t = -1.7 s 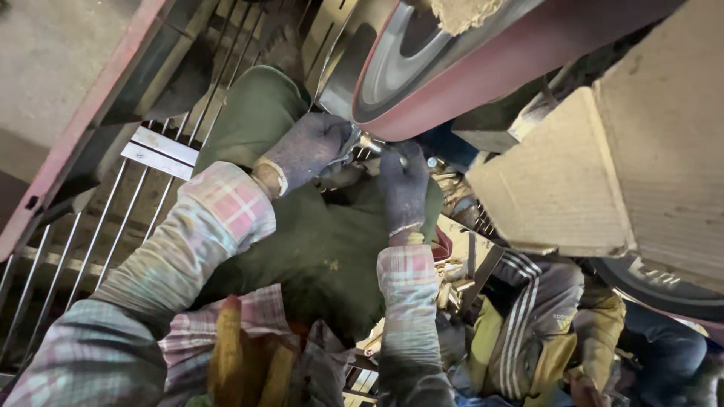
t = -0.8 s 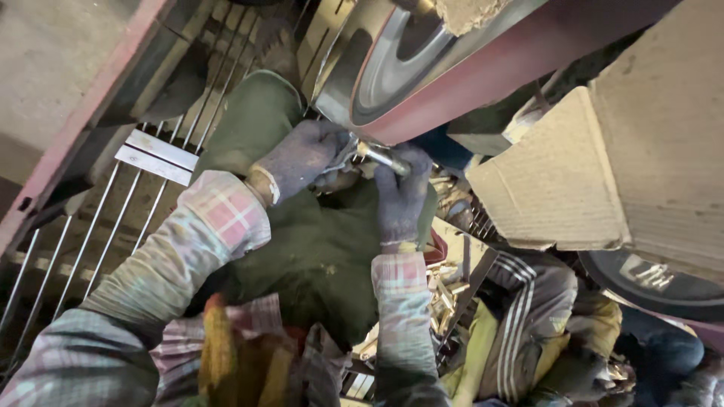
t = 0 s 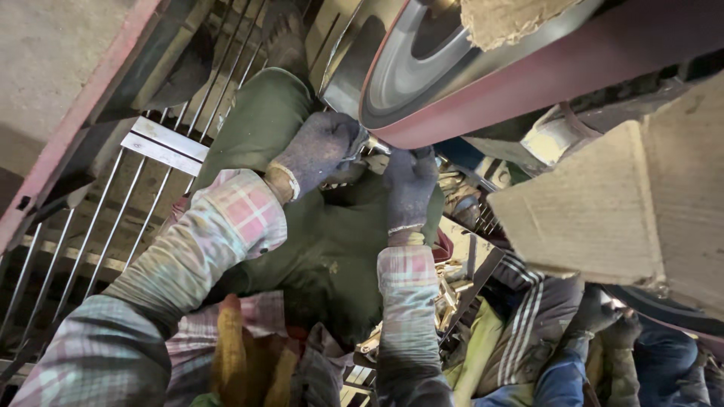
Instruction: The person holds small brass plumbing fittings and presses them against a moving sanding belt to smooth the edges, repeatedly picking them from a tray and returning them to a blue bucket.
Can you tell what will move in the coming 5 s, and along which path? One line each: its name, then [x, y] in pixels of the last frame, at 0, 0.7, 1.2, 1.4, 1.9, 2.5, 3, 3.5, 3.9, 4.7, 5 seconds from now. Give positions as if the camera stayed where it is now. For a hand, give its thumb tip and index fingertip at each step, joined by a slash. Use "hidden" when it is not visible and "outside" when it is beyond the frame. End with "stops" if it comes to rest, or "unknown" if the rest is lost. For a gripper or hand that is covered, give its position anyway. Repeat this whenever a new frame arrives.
steel holding rod: [384, 148] [393, 161] [382, 150] [381, 148] [383, 155] [362, 211] [321, 190] [321, 186] [323, 197] [342, 220] [376, 221]
small brass fitting: [371, 141] [369, 148] [367, 144] [368, 142] [367, 146] [341, 178] hidden hidden hidden hidden hidden
small blue-grey rag: [355, 148] [355, 151] [352, 152] [352, 149] [352, 154] hidden hidden hidden hidden [273, 187] [262, 191]
left hand: [352, 128]/[362, 143] [352, 137]/[365, 147] [351, 137]/[358, 143] [351, 130]/[359, 145] [352, 138]/[360, 148] [334, 188]/[328, 179] outside outside outside [298, 209]/[294, 187] [256, 191]/[264, 152]
right hand: [400, 146]/[400, 141] [382, 169]/[400, 161] [391, 154]/[405, 140] [398, 146]/[403, 141] [415, 145]/[398, 161] [356, 220]/[373, 206] [337, 205]/[336, 195] [334, 201]/[330, 190] [331, 210]/[325, 193] [339, 233]/[334, 229] [377, 228]/[382, 212]

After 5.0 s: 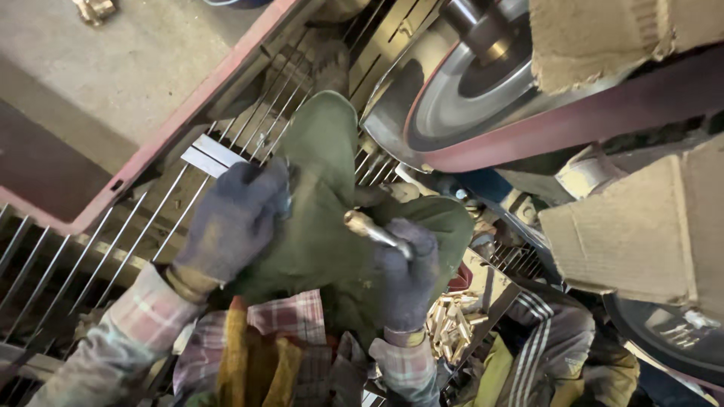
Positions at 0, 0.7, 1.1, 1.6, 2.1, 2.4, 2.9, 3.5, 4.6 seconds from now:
steel holding rod: [387, 239] [408, 181] [400, 165] [400, 168] [400, 175] [404, 176] [402, 168] [408, 176] [402, 175]
small brass fitting: [358, 223] [390, 169] [390, 158] [390, 161] [387, 164] [388, 163] [391, 160] [386, 162] [389, 168]
small blue-grey rag: [282, 199] [373, 174] [374, 164] [374, 167] [374, 164] [373, 162] [376, 165] [368, 165] [374, 173]
left hand: [276, 198]/[287, 163] [379, 160]/[374, 180] [379, 148]/[382, 167] [372, 146]/[381, 167] [373, 152]/[380, 167] [374, 153]/[386, 165] [374, 146]/[379, 169] [372, 152]/[380, 170] [372, 153]/[379, 164]
right hand: [387, 246]/[393, 231] [413, 188]/[418, 183] [414, 174]/[418, 160] [412, 174]/[414, 163] [416, 180]/[419, 176] [408, 184]/[413, 177] [412, 176]/[415, 162] [405, 185]/[417, 178] [430, 170]/[429, 165]

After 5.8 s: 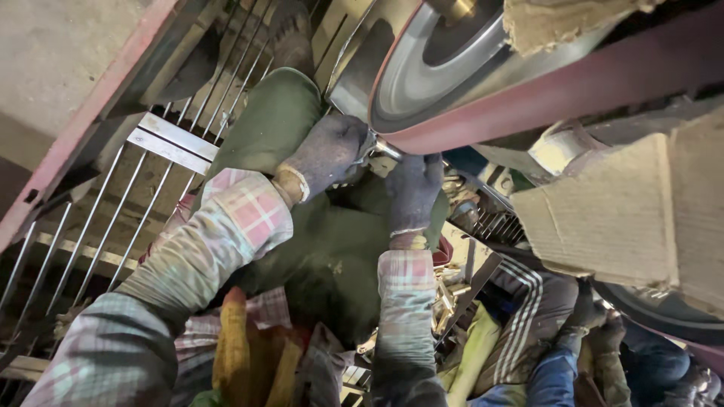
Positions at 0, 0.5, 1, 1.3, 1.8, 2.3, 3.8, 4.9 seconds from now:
steel holding rod: [390, 150] [360, 199] [361, 181] [361, 186] [319, 184] [317, 208] [392, 149] [399, 161]
small brass fitting: [379, 145] [345, 173] hidden hidden hidden hidden hidden hidden
small brass fitting: hidden hidden hidden hidden [92, 45] [286, 185] [383, 141] [377, 146]
left hand: [362, 128]/[374, 143] [347, 174]/[325, 179] unknown
right hand: [417, 144]/[416, 137] [357, 209]/[368, 189] [362, 192]/[354, 189] [354, 187]/[350, 198] [325, 192]/[321, 178] [308, 217]/[308, 206] [406, 155]/[409, 141] [393, 166]/[409, 165]

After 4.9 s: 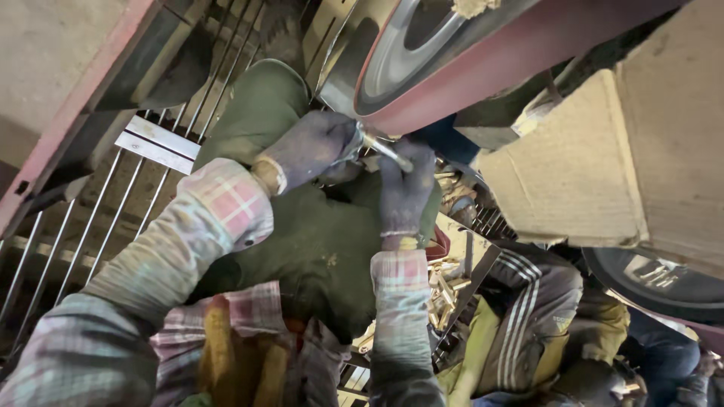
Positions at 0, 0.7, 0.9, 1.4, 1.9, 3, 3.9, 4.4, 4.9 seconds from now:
left hand: [352, 131]/[370, 134] [347, 134]/[359, 141] [346, 134]/[358, 135] [360, 125]/[364, 145] [354, 126]/[365, 141] [355, 137]/[361, 151] [356, 125]/[367, 141] [352, 126]/[361, 146] [355, 130]/[364, 135]
right hand: [384, 159]/[401, 157] [385, 162]/[396, 154] [388, 164]/[399, 156] [393, 147]/[398, 143] [394, 141]/[397, 131] [391, 154]/[397, 143] [396, 146]/[409, 129] [403, 141]/[399, 145] [384, 164]/[401, 159]

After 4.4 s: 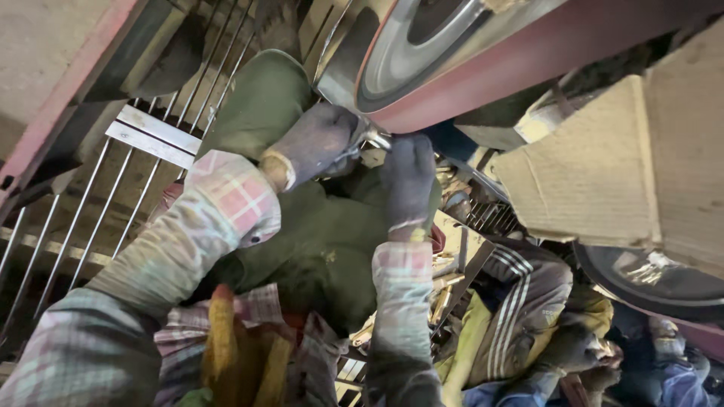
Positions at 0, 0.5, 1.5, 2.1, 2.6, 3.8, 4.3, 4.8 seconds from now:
steel holding rod: [384, 142] [389, 155] [390, 143] [391, 149] [385, 141] [402, 260] [402, 243] [386, 141]
small brass fitting: [372, 136] [372, 144] [377, 135] [376, 140] [374, 134] [403, 224] [399, 223] [373, 131]
small blue-grey rag: [354, 141] [356, 141] [360, 139] [356, 144] [356, 142] [391, 218] [388, 220] [354, 137]
left hand: [355, 124]/[364, 144] [358, 128]/[366, 133] [359, 112]/[363, 133] [361, 115]/[367, 133] [361, 115]/[364, 133] [377, 204]/[383, 216] [382, 205]/[393, 215] [359, 112]/[368, 131]
right hand: [405, 140]/[401, 144] [386, 163]/[404, 158] [402, 150]/[404, 135] [393, 150]/[407, 150] [402, 148]/[405, 138] [392, 259]/[395, 252] [406, 251]/[407, 234] [380, 142]/[393, 134]

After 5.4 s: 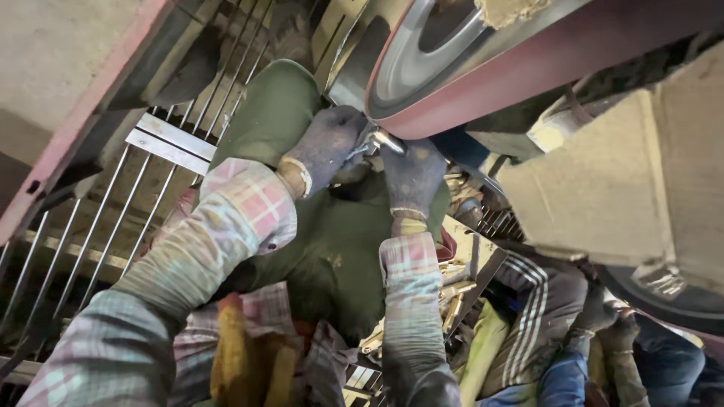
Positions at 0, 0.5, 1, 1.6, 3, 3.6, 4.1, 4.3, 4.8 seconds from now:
steel holding rod: [393, 144] [339, 200] [330, 192] [325, 187] [403, 228] [389, 149] [389, 144] [391, 149] [389, 157]
small brass fitting: hidden hidden hidden hidden [379, 219] [376, 140] [377, 137] [379, 142] [377, 150]
small blue-grey rag: [363, 145] hidden hidden hidden [366, 221] [358, 146] [360, 143] [362, 148] [361, 152]
left hand: [363, 121]/[368, 139] [298, 166]/[291, 155] outside outside [363, 208]/[380, 200] [364, 137]/[364, 151] [363, 130]/[369, 144] [364, 128]/[367, 145] [359, 136]/[367, 144]
right hand: [385, 136]/[396, 130] [330, 194]/[344, 195] [315, 191]/[328, 193] [322, 203]/[323, 189] [397, 232]/[404, 219] [399, 154]/[401, 147] [402, 150]/[411, 132] [402, 152]/[408, 136] [409, 167]/[411, 159]

